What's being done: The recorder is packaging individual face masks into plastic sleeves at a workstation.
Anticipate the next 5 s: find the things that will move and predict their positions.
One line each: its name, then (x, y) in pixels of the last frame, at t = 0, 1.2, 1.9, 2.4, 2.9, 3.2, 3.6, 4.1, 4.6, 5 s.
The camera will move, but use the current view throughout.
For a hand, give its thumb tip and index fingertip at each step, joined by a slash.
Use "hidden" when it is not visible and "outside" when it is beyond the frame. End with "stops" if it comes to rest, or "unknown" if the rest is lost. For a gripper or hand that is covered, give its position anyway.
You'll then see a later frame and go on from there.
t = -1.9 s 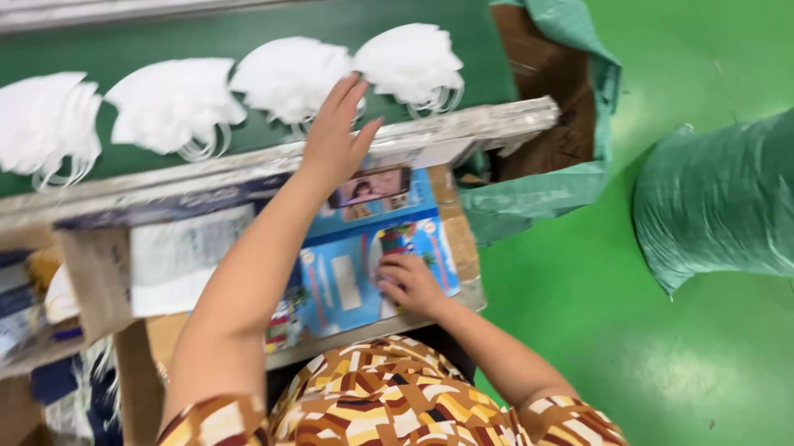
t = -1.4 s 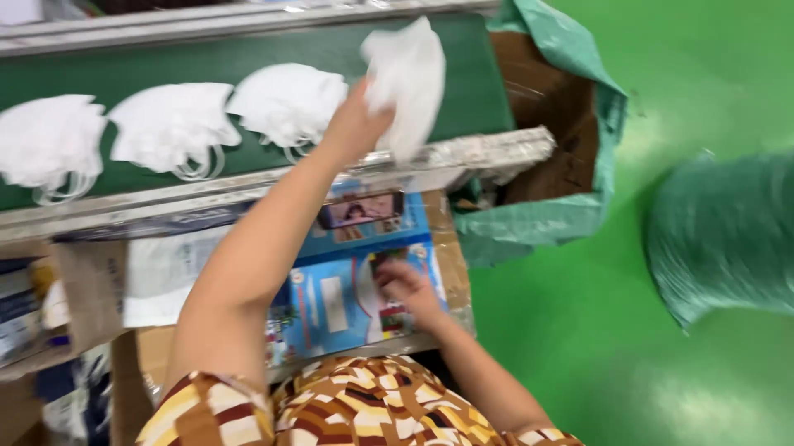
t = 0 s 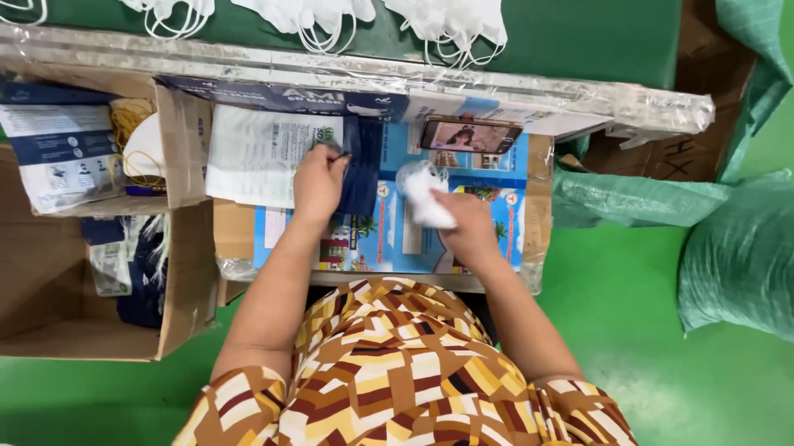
stack of white masks: (453, 19) (453, 19) (453, 19) (504, 51) (388, 153) (389, 139) (410, 188) (415, 198) (454, 196) (412, 224)
single white mask: hidden hidden hidden (572, 19) (596, 11) hidden hidden hidden hidden hidden
white and navy plastic sleeve: (279, 159) (405, 222) (574, 121) hidden hidden hidden hidden hidden hidden hidden
white and navy plastic sleeve: hidden (293, 155) (293, 155) (293, 155) (293, 155) (293, 155) (293, 155) (293, 155) (276, 153) (331, 150)
left hand: (343, 157)/(331, 154) (417, 206)/(417, 205) (456, 77)/(437, 23) (473, 75)/(477, 64) (373, 189)/(376, 170) (378, 179)/(394, 175) (386, 212)/(393, 188) (399, 219)/(407, 164) (337, 170)/(333, 148) (370, 187)/(361, 186)
right hand: (437, 214)/(436, 189) (415, 239)/(415, 230) (591, 165)/(569, 149) (545, 162)/(565, 130) (609, 26)/outside (408, 188)/(387, 166) (429, 201)/(454, 144) (397, 220)/(409, 177) (476, 196)/(470, 191) (416, 233)/(415, 197)

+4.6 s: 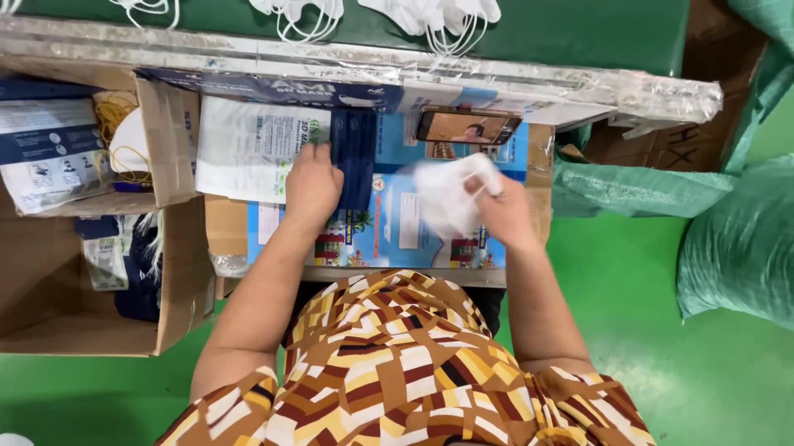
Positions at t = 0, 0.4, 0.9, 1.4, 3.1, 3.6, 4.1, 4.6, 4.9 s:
stack of white masks: (453, 192) (409, 224) (415, 188) hidden hidden hidden hidden hidden hidden
stack of white masks: (434, 12) (434, 12) (434, 12) (434, 12) outside (445, 160) (425, 194) (429, 202) (410, 196)
white and navy plastic sleeve: (267, 151) (322, 149) (316, 179) (402, 228) hidden hidden hidden hidden hidden
white and navy plastic sleeve: hidden hidden (293, 145) (293, 145) (293, 145) (293, 145) (293, 145) (293, 145) (272, 153)
left hand: (333, 165)/(329, 143) (365, 184)/(356, 183) (397, 206)/(388, 206) (416, 220)/(411, 207) outside (384, 184)/(372, 135) (406, 221)/(418, 169) (344, 155)/(337, 135) (349, 163)/(337, 146)
right hand: (476, 191)/(470, 186) (412, 232)/(411, 195) (403, 219)/(400, 204) (398, 234)/(396, 222) (496, 174)/(487, 161) (444, 184)/(447, 162) (404, 224)/(425, 179) (451, 209)/(443, 199) (428, 215)/(419, 192)

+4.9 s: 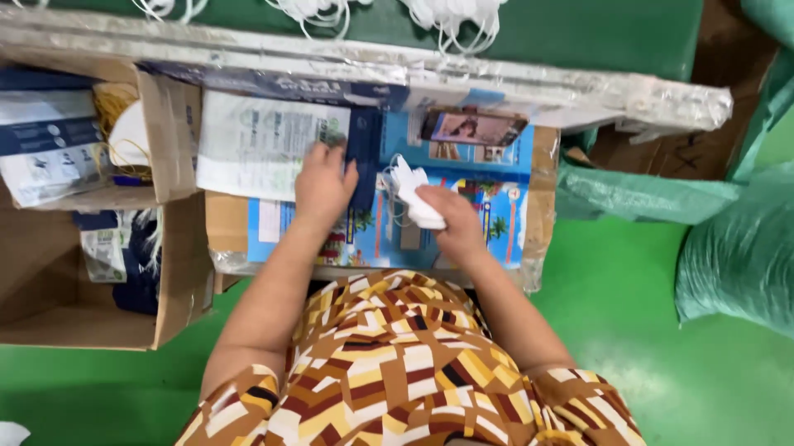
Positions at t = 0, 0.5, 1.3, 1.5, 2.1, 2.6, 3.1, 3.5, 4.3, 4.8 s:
stack of white masks: (457, 15) (457, 15) (457, 15) (457, 15) (457, 15) outside (474, 151) (423, 188) (427, 187) (440, 194)
white and navy plastic sleeve: (275, 146) (276, 144) (378, 232) (389, 234) (404, 234) (716, 39) stops
white and navy plastic sleeve: hidden hidden (277, 145) (277, 145) (277, 145) (277, 145) (277, 145) (277, 145) (269, 143) (328, 177)
left hand: (351, 157)/(340, 140) (344, 148)/(336, 140) (388, 174)/(384, 162) (393, 182)/(388, 179) (403, 200)/(399, 194) (487, 16)/outside (408, 166)/(415, 143) (403, 216)/(418, 150) (326, 143)/(315, 143) (395, 206)/(389, 202)
right hand: (431, 212)/(422, 189) (426, 215)/(408, 195) (399, 218)/(399, 201) (402, 224)/(398, 216) (421, 207)/(418, 202) (472, 176)/(460, 160) (477, 164)/(475, 139) (402, 209)/(423, 164) (438, 210)/(428, 190) (418, 194)/(422, 184)

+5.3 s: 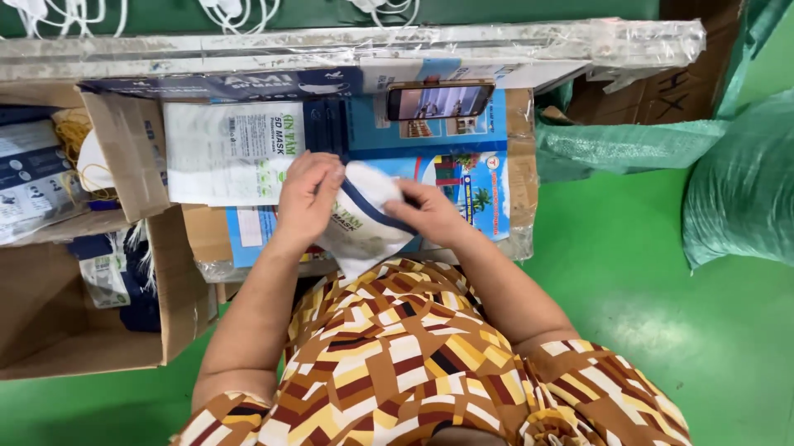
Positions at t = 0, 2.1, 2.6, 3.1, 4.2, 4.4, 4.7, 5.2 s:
stack of white masks: (385, 6) hidden hidden (349, 155) (439, 178) (406, 191) (368, 221) (395, 179)
white and navy plastic sleeve: (244, 151) (244, 151) (244, 151) (244, 151) (239, 155) (245, 156) (335, 163) (289, 173)
right hand: (390, 213)/(381, 201) (444, 320)/(342, 249) (405, 280)/(410, 204) (369, 178)/(371, 154) (440, 188)/(440, 175) (421, 211)/(410, 189) (380, 227)/(385, 180) (394, 209)/(391, 196)

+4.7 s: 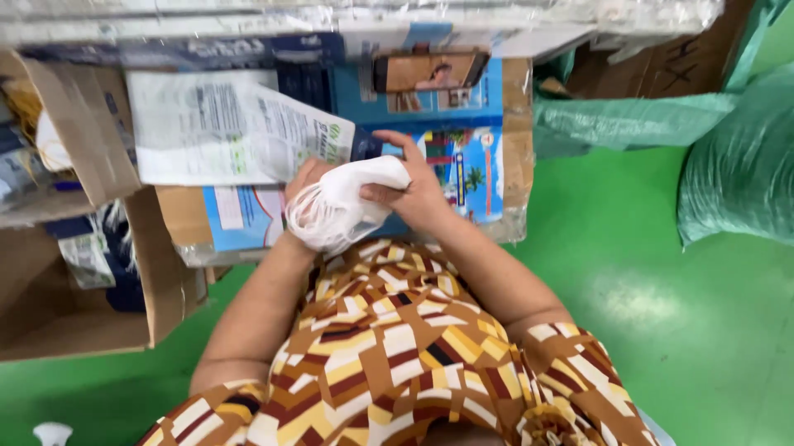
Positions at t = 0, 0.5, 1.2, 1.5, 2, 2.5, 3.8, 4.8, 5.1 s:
stack of white masks: (347, 201) (379, 154) hidden hidden hidden hidden hidden hidden hidden
stack of white masks: outside outside outside outside outside outside (533, 226) (369, 161) (360, 174)
white and navy plastic sleeve: (301, 139) (255, 149) (356, 192) (379, 214) (497, 47) outside stops
white and navy plastic sleeve: hidden (226, 116) (226, 116) (226, 116) (226, 116) (226, 116) (185, 130) (331, 205) (341, 221)
left hand: (358, 188)/(346, 175) (359, 174)/(349, 176) (333, 149)/(329, 150) (368, 192)/(365, 180) (344, 58)/(319, 2) outside (288, 133)/(279, 107) (341, 163)/(332, 151) (336, 161)/(329, 161)
right hand: (361, 207)/(366, 156) (378, 187)/(375, 172) (380, 203)/(373, 182) (384, 193)/(379, 181) (499, 117)/(482, 102) (458, 153)/(447, 137) (439, 169)/(425, 156) (365, 195)/(360, 180) (369, 202)/(361, 188)

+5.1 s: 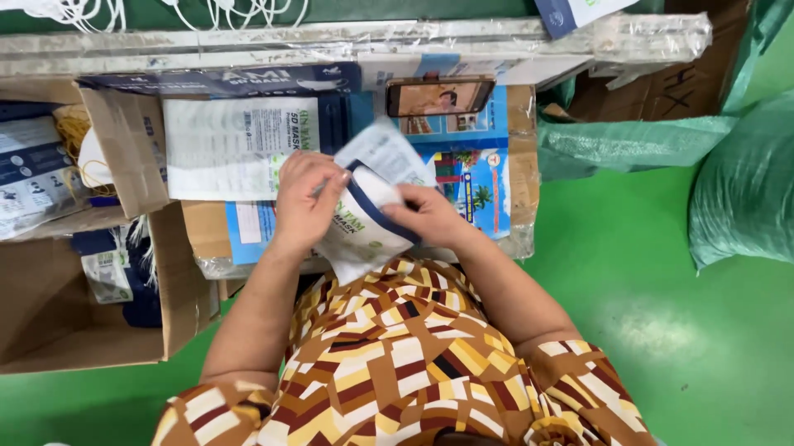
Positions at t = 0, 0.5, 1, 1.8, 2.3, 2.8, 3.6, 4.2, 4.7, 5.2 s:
stack of white masks: (242, 10) (242, 10) (242, 10) (242, 10) (242, 10) (242, 10) (242, 10) (312, 32) (364, 49) (388, 152)
white and navy plastic sleeve: (360, 229) (369, 208) (371, 226) (365, 229) (347, 238) (302, 216) outside outside outside hidden
white and navy plastic sleeve: (391, 155) (391, 155) (391, 155) (391, 155) (391, 155) (458, 202) (272, 138) (214, 138) stops
left hand: (353, 178)/(346, 178) (348, 167)/(339, 178) (382, 195)/(375, 188) (374, 198)/(366, 195) (384, 183)/(374, 151) (448, 172)/(458, 157) (213, 142)/(200, 142) unknown
right hand: (383, 217)/(375, 204) (407, 192)/(404, 165) (385, 203)/(378, 191) (378, 204)/(373, 193) (370, 218)/(368, 208) (370, 223)/(364, 197) (486, 129)/(512, 98) (412, 179)/(414, 163) (446, 165)/(446, 138) (411, 177)/(419, 153)

